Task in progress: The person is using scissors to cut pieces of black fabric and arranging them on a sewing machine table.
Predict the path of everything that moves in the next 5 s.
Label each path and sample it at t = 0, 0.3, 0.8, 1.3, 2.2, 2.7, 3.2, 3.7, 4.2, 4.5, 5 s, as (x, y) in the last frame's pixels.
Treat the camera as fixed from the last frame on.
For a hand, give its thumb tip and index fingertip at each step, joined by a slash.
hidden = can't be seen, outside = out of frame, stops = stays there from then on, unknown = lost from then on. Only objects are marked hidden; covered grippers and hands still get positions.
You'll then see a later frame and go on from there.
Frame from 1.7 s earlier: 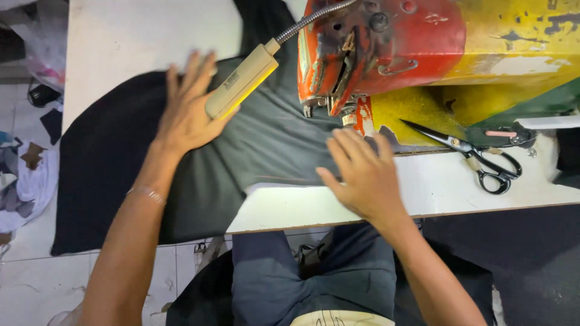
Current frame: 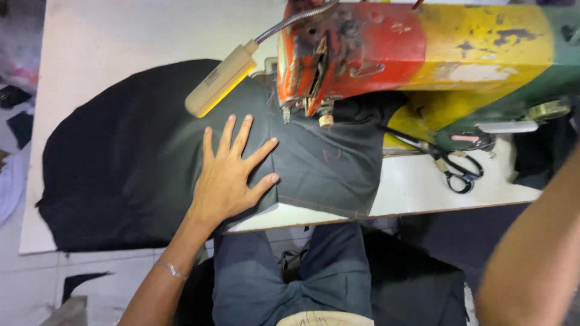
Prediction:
large black fabric piece: (195, 152) (199, 157) (204, 155) (223, 162) (228, 166) (228, 165) (225, 163) (224, 164) (225, 158) (226, 156) (229, 154)
left hand: (278, 175)/(276, 139) (278, 178)/(277, 141) (280, 190)/(280, 153) (203, 173)/(182, 138) (292, 187)/(297, 149) (292, 191)/(294, 149) (293, 188)/(293, 144) (290, 188)/(294, 146) (289, 176)/(295, 136) (293, 185)/(297, 154) (292, 195)/(298, 158)

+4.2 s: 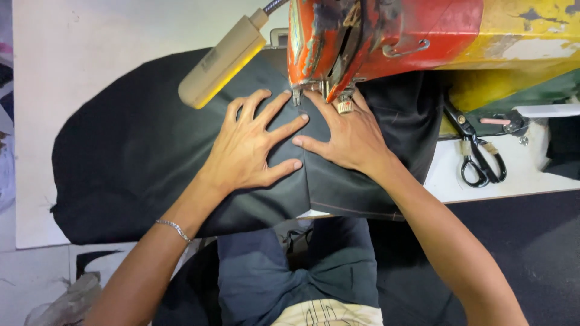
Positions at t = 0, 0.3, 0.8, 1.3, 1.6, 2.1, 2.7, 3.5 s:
large black fabric piece: (228, 143) (229, 142) (233, 140) (227, 127) (227, 126) (223, 109) (222, 104) (215, 88)
left hand: (300, 163)/(306, 118) (305, 173)/(308, 138) (304, 184)/(309, 143) (297, 168)/(305, 136) (292, 173)/(307, 145) (288, 150)/(304, 126) (294, 147)/(293, 124) (292, 125)/(291, 100)
right hand: (296, 141)/(307, 89) (306, 157)/(303, 128) (298, 176)/(310, 127) (300, 156)/(304, 123) (305, 166)/(305, 137) (304, 145)/(306, 118) (318, 144)/(311, 143) (325, 116)/(317, 112)

